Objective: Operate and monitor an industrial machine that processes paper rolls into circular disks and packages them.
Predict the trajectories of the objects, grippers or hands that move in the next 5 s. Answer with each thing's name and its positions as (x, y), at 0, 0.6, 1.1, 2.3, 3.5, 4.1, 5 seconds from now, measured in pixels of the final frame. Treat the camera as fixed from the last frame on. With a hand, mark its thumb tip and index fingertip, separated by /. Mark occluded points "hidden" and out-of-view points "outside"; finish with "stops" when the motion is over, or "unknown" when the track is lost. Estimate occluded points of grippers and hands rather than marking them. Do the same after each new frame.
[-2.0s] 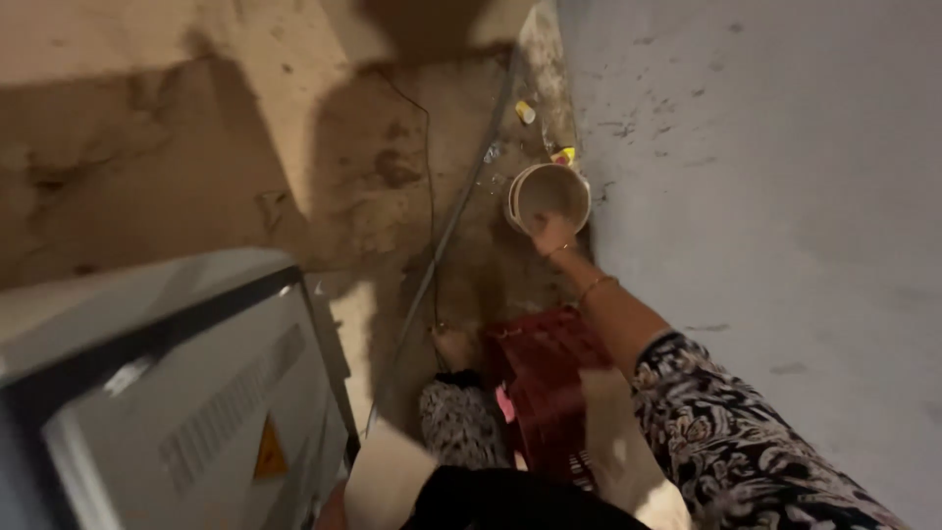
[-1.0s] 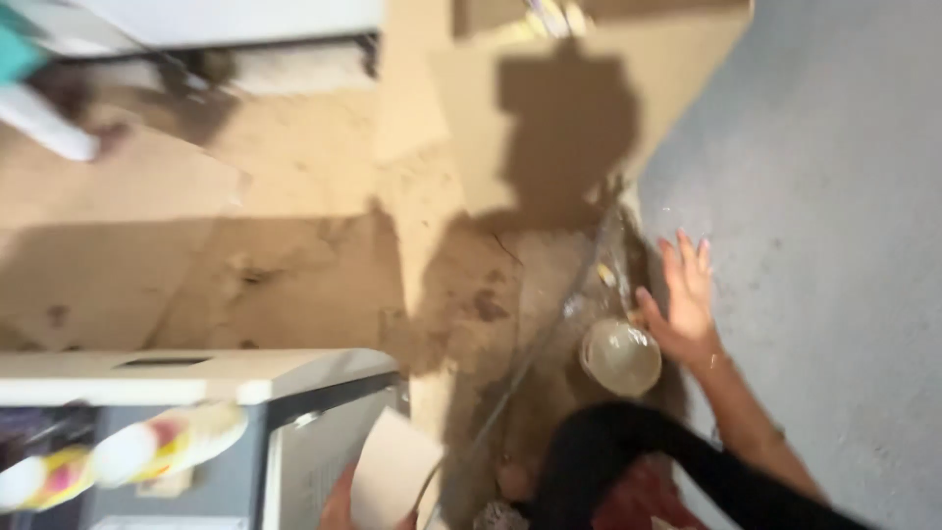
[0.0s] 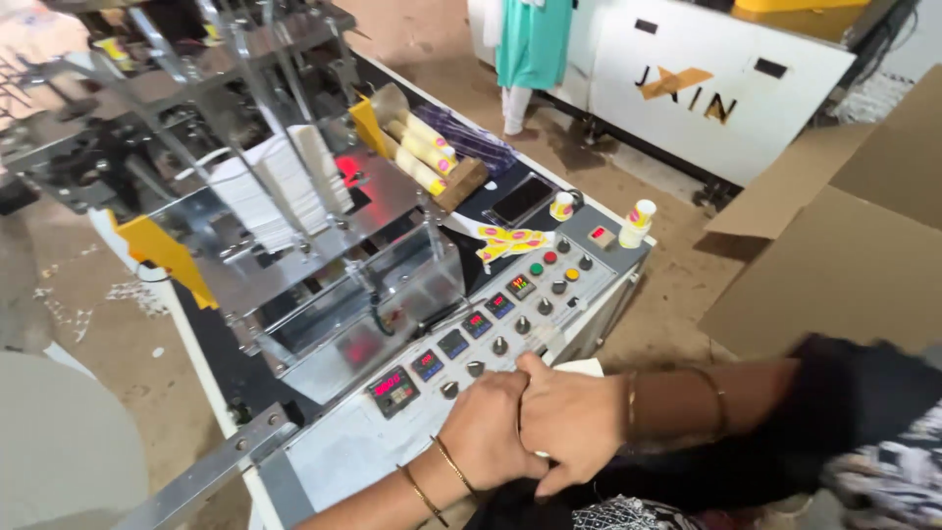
stack of paper cup blanks: (574, 374) (420, 380) (371, 356) (365, 507) (349, 515) (436, 402) (414, 494)
left hand: (546, 465)/(523, 401) (422, 434)/(400, 368) (396, 380)/(348, 359) outside/(266, 470) outside/(270, 495) outside outside/(321, 462)
right hand: (548, 502)/(541, 450) (498, 407)/(468, 365) (501, 390)/(437, 404) (433, 529)/(396, 409) outside/(422, 361) (460, 452)/(491, 350) outside/(456, 445)

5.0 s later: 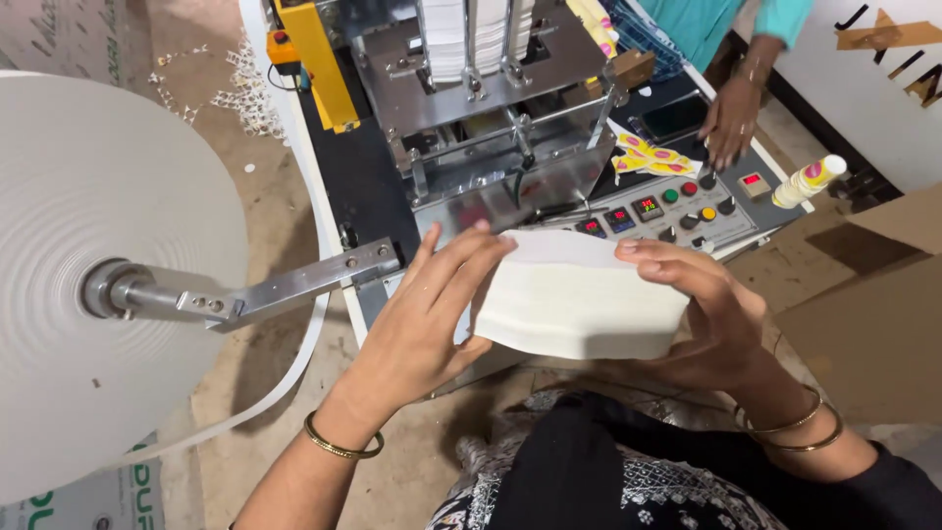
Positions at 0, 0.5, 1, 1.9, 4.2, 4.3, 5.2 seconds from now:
stack of paper cup blanks: (577, 299) (568, 29) outside outside hidden hidden hidden
left hand: (491, 345)/(502, 240) (479, 94)/outside outside outside (11, 398)/(32, 398) (61, 390)/(73, 391) (93, 230)/(97, 232)
right hand: (599, 355)/(652, 261) (620, 88)/outside outside outside unknown

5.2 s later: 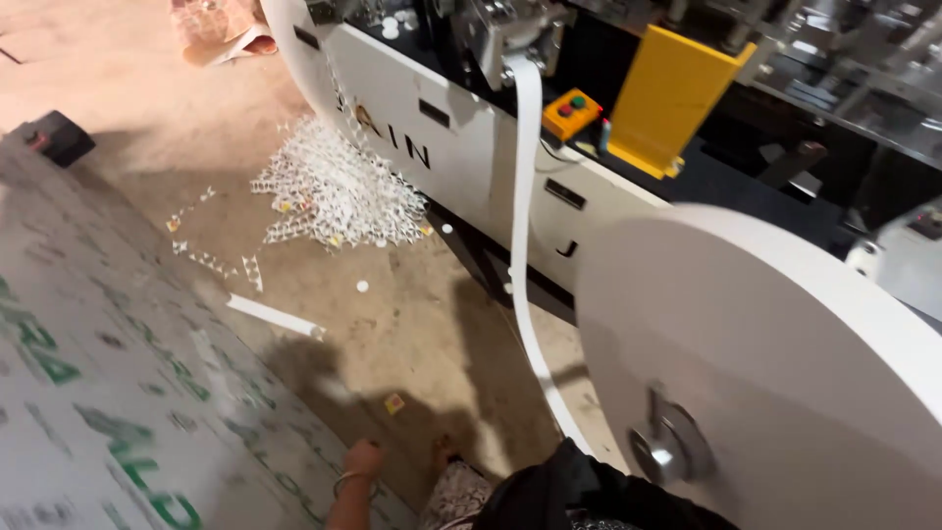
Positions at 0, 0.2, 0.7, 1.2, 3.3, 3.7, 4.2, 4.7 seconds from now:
perforated paper waste strip: hidden hidden outside outside outside outside outside (318, 39)
hinged metal guide plate: (508, 22) (508, 22) outside (516, 3) hidden (630, 81) (620, 86) hidden
left hand: (384, 439)/(380, 440) (413, 315)/(412, 310) (421, 73)/(426, 69) outside outside outside outside (167, 32)/(161, 29)
right hand: (711, 427)/(706, 404) (543, 239)/(548, 231) outside outside (609, 96)/(609, 121) (581, 69)/(591, 90) (575, 69)/(582, 92) (618, 115)/(623, 133)

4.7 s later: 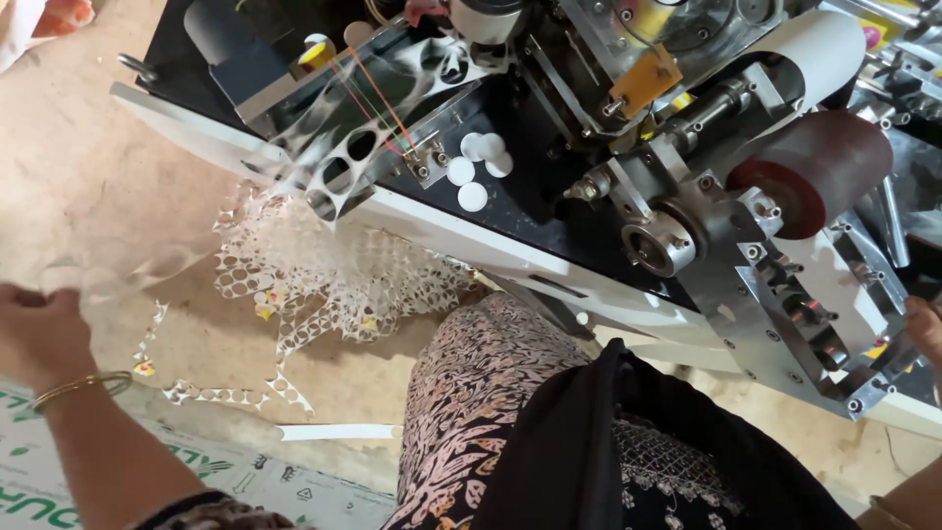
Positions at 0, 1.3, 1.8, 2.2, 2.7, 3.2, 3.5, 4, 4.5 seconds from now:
perforated paper waste strip: (302, 147) (325, 115) (363, 98) (310, 132) (315, 169) (418, 80) (414, 72) (337, 124) (405, 99)
hinged metal guide plate: hidden hidden hidden hidden hidden hidden hidden (922, 291) (882, 255)
left hand: (73, 311)/(58, 314) (426, 63)/(426, 59) (305, 126)/(308, 123) (153, 269)/(151, 266) (72, 444)/(68, 411) (399, 57)/(388, 34) (404, 53)/(375, 47) (197, 233)/(174, 234) (122, 353)/(75, 322)

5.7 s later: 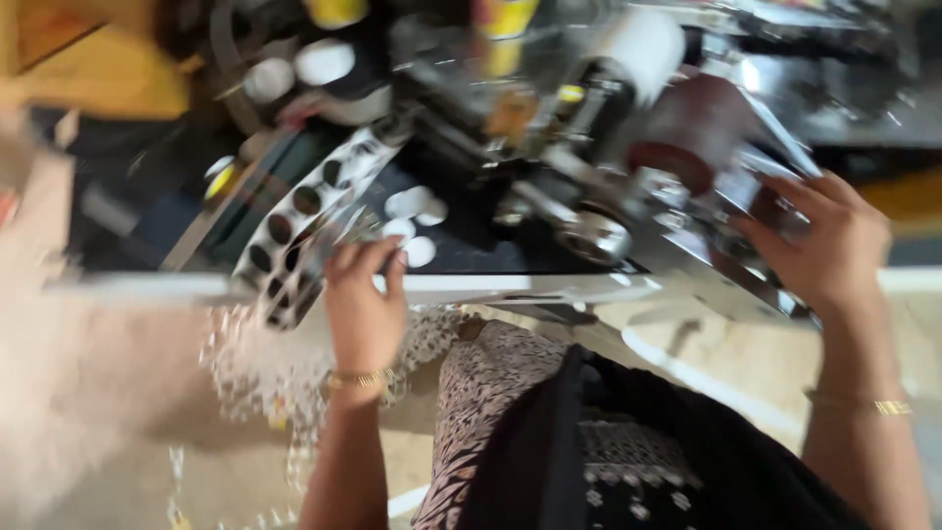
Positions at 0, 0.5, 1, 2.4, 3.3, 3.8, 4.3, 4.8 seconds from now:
hinged metal guide plate: (787, 213) (906, 213) (932, 195) (928, 201) (850, 225) (829, 222) (818, 222) (791, 213)
white paper feed strip: (692, 368) (692, 368) (732, 362) outside (756, 308) (775, 312) (745, 371) (745, 371)
chrome lever handle: (780, 135) (780, 135) (780, 135) (884, 80) (900, 84) stops
left hand: (399, 256)/(399, 240) outside outside outside (810, 221)/(873, 167) (777, 188)/(821, 166) (776, 186)/(785, 179) (851, 132)/(879, 125)
right hand: (744, 222)/(771, 186) (887, 231)/outside (740, 308)/(761, 268) (911, 117)/(872, 161) (779, 333)/(808, 293) (854, 357)/(878, 317) (869, 335)/(880, 307) (855, 315)/(853, 296)

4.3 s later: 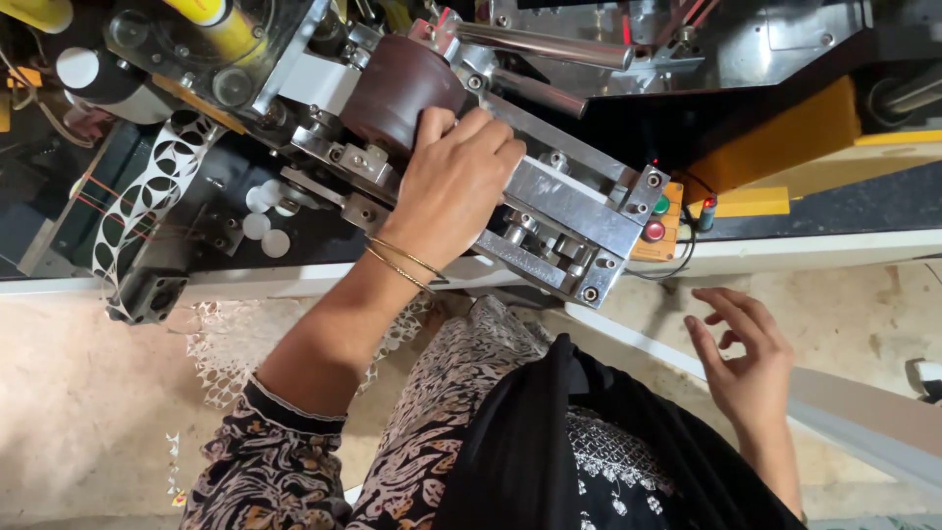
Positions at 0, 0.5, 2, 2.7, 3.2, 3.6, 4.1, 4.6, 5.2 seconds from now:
perforated paper waste strip: (147, 191) (147, 191) (147, 191) (147, 191) (147, 191) (147, 191) (175, 194) (156, 179) (193, 172)
chrome lever handle: (545, 46) (545, 46) (526, 72) (524, 71) (523, 89) (523, 89) hidden hidden hidden
left hand: (505, 168)/(514, 160) (518, 106)/(544, 96) (493, 304)/(492, 308) (503, 279)/(502, 283) (409, 358)/(409, 344) (203, 378)/(189, 364) (132, 214)/(121, 199) (106, 222)/(120, 208) (144, 208)/(147, 193)
right hand: (689, 321)/(698, 290) (672, 300)/(673, 278) (579, 115)/(579, 109) (587, 105)/(589, 107) outside unknown

